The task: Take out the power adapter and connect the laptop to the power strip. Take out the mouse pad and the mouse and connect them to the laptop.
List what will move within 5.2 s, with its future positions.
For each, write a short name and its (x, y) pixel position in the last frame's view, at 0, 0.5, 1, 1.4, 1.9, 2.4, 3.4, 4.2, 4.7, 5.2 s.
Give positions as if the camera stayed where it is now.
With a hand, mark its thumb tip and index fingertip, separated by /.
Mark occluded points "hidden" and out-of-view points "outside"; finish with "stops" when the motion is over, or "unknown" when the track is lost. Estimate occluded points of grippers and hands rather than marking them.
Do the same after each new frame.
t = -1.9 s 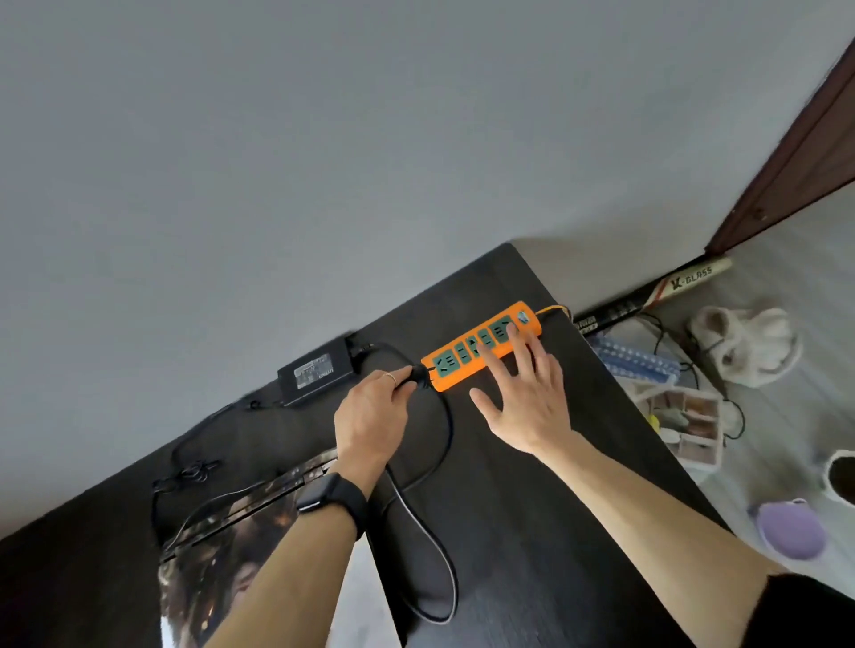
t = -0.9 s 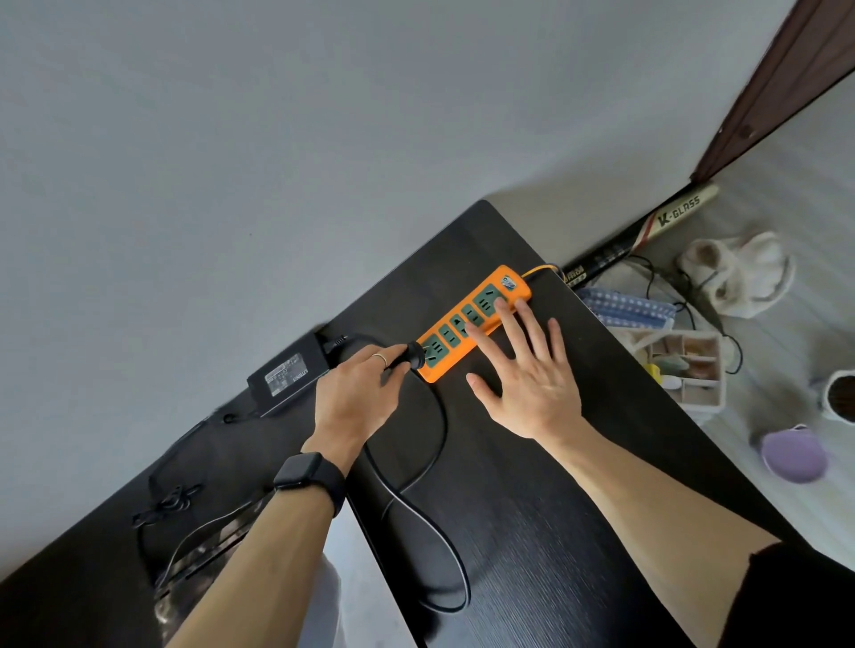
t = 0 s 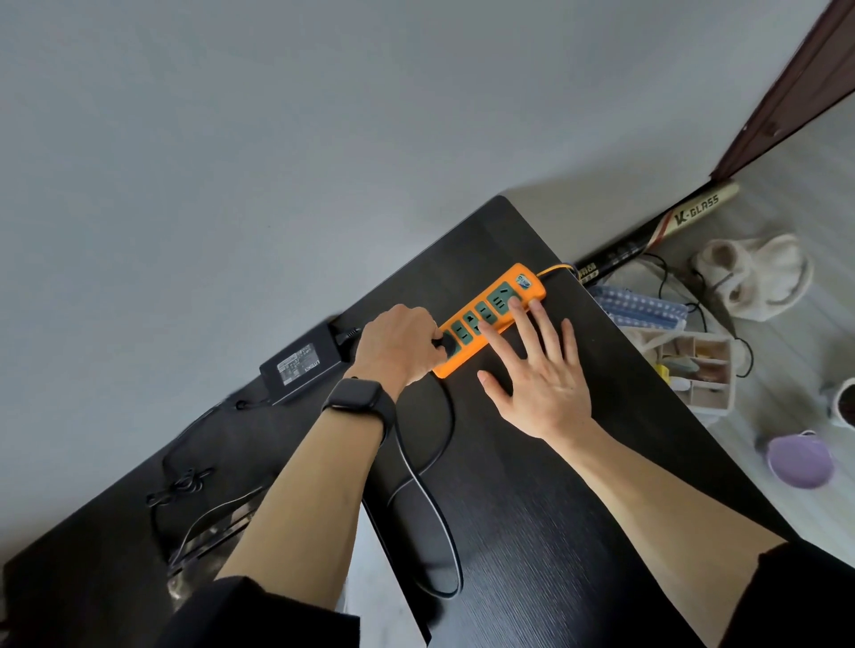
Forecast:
black power adapter plug with cord: (442, 346) (446, 344) (436, 322) (433, 320) (406, 341) (418, 318) stops
left hand: (437, 339)/(437, 342) (437, 346)/(435, 350) (429, 311)/(428, 310) (372, 485)/(347, 457) (395, 635)/(341, 579) outside/(341, 596) outside outside outside outside
right hand: (486, 372)/(492, 319) (486, 374)/(493, 319) (492, 357)/(514, 308) (506, 381)/(519, 351) (450, 529)/(456, 532) (392, 508)/(398, 522) outside outside outside outside

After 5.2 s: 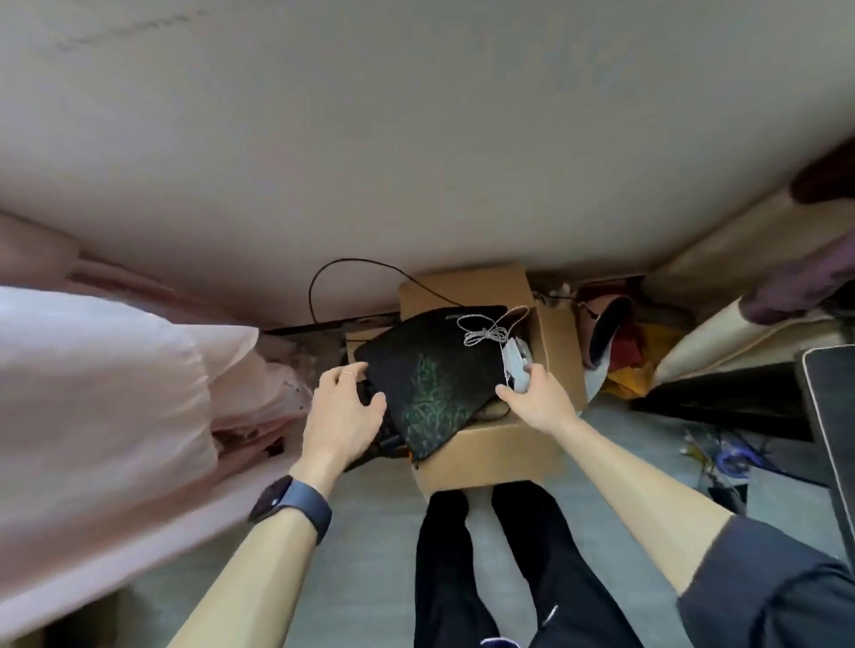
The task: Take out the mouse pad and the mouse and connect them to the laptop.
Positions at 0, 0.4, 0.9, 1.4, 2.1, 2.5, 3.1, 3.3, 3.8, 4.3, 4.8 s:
black mouse pad with green design: (430, 374) (435, 372) (438, 368) (444, 370) (474, 302) (789, 505) outside hidden hidden outside outside
white wired mouse: (516, 363) (516, 362) (517, 384) (506, 392) (576, 471) outside hidden hidden hidden hidden hidden
left hand: (379, 391)/(364, 363) (381, 360)/(353, 330) (391, 352)/(382, 339) (406, 355)/(397, 344) (440, 341)/(449, 320) outside unknown
right hand: (497, 385)/(526, 367) (489, 352)/(517, 332) (500, 353)/(516, 348) (509, 367)/(508, 377) (652, 414)/(628, 437) outside unknown

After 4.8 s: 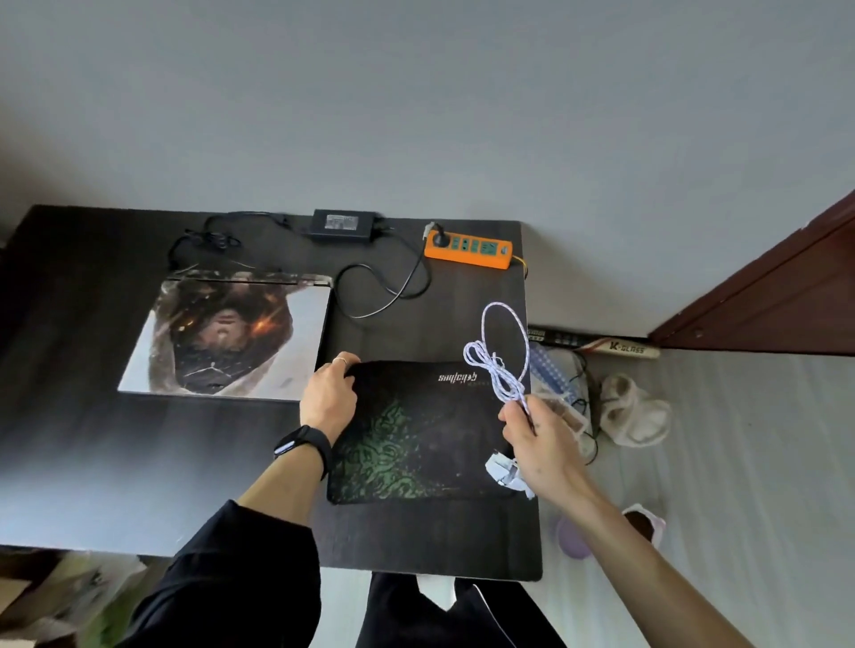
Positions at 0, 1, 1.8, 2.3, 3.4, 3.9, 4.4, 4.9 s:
black mouse pad with green design: (421, 430) (423, 422) (423, 422) (424, 425) (427, 454) stops
white wired mouse: (508, 472) (428, 431) (405, 441) (411, 458) stops
left hand: (347, 381)/(356, 364) (414, 444)/(448, 406) (408, 428)/(386, 432) (331, 464)/(320, 464) (340, 469)/(329, 457) (403, 392)/(398, 383) (384, 359)/(379, 376) (388, 361)/(390, 379)
right hand: (510, 404)/(509, 429) (461, 358)/(451, 372) (466, 448)/(487, 452) (501, 476)/(514, 480) (428, 461)/(432, 462) (407, 388)/(407, 389) (406, 391)/(414, 389) (402, 369)/(397, 371)

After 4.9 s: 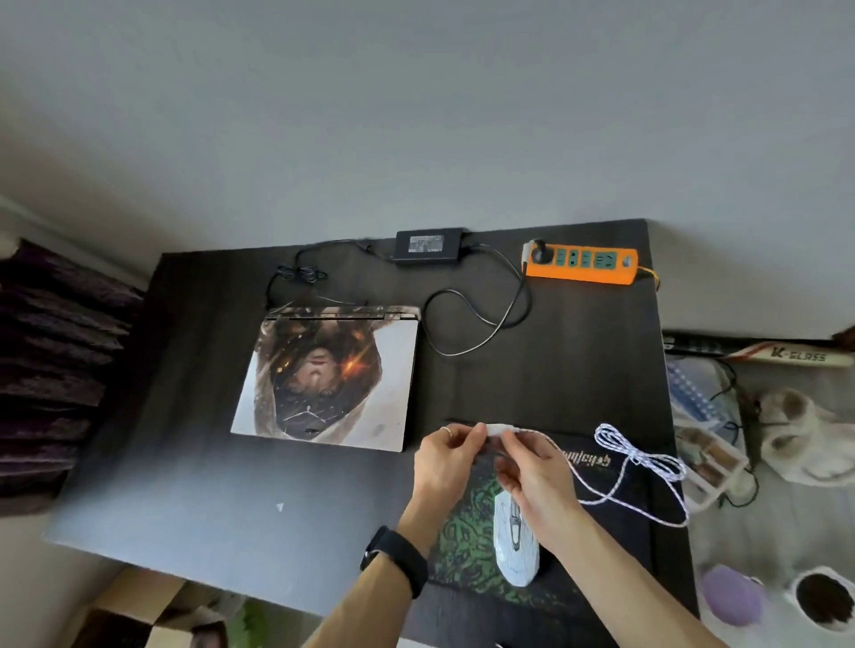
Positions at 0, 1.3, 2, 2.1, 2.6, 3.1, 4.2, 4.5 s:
white wired mouse: (516, 537) (516, 537) (516, 537) (516, 537) (516, 537) (513, 523) (535, 507) (535, 507)
left hand: (486, 425)/(488, 446) (411, 389)/(393, 349) (398, 383)/(395, 350) (399, 383)/(396, 350) (401, 386)/(395, 357) (450, 522)/(452, 464) (367, 640)/(363, 606) outside
right hand: (503, 434)/(497, 436) (430, 381)/(427, 385) (423, 381)/(420, 389) (424, 383)/(421, 389) (459, 426)/(457, 428) (479, 543)/(528, 538) (407, 633)/(403, 614) outside

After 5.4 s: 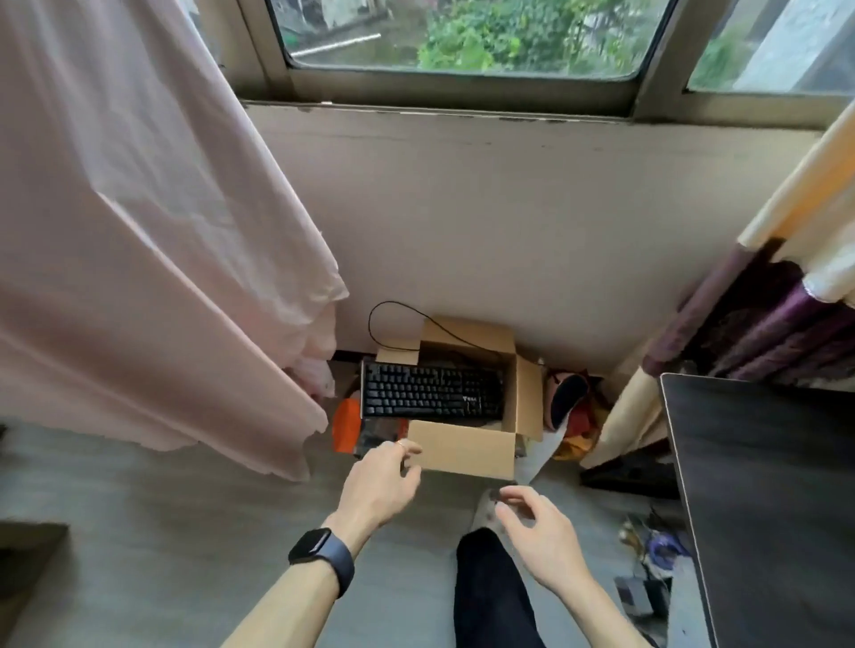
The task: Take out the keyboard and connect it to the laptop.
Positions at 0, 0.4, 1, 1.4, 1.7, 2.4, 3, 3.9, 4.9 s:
black wired keyboard: (432, 391) (432, 391) (428, 383) (419, 387) (420, 388) (473, 294) outside outside outside
left hand: (417, 466)/(422, 449) (428, 366)/(428, 358) (397, 371)/(383, 356) (394, 369)/(376, 358) (389, 366)/(365, 369) (423, 285)/(403, 266) (703, 496)/(696, 449) outside outside
right hand: (499, 505)/(496, 494) (492, 364)/(492, 362) (457, 346)/(476, 337) (432, 350)/(455, 351) (442, 354)/(447, 357) (575, 278)/(560, 305) outside outside outside

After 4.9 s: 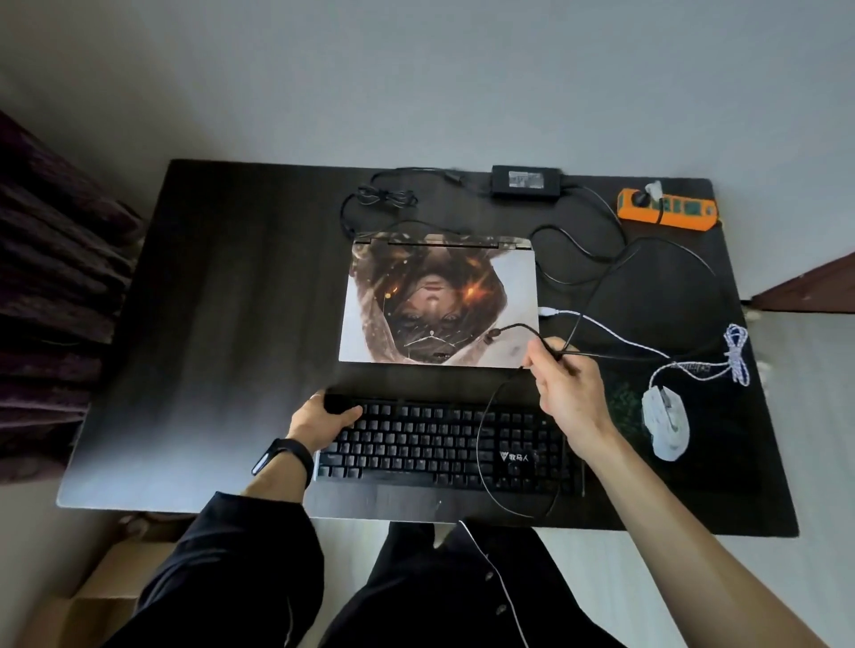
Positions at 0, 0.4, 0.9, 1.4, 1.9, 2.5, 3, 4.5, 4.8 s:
black wired keyboard: (449, 446) (437, 443) (438, 447) (386, 433) stops
left hand: (360, 408)/(339, 400) (350, 404)/(322, 401) (349, 413)/(318, 408) (374, 376)/(359, 374) (324, 257)/(338, 259) (53, 170)/(74, 181) (15, 116)/(37, 123) (203, 274)/(215, 272) (212, 317)/(223, 309)
right hand: (531, 338)/(527, 370) (525, 311)/(516, 340) (509, 304)/(487, 320) (476, 317)/(454, 325) (443, 359)/(450, 344) (277, 389)/(276, 357) (226, 382)/(226, 368) (308, 317)/(305, 319) (296, 284)/(285, 286)

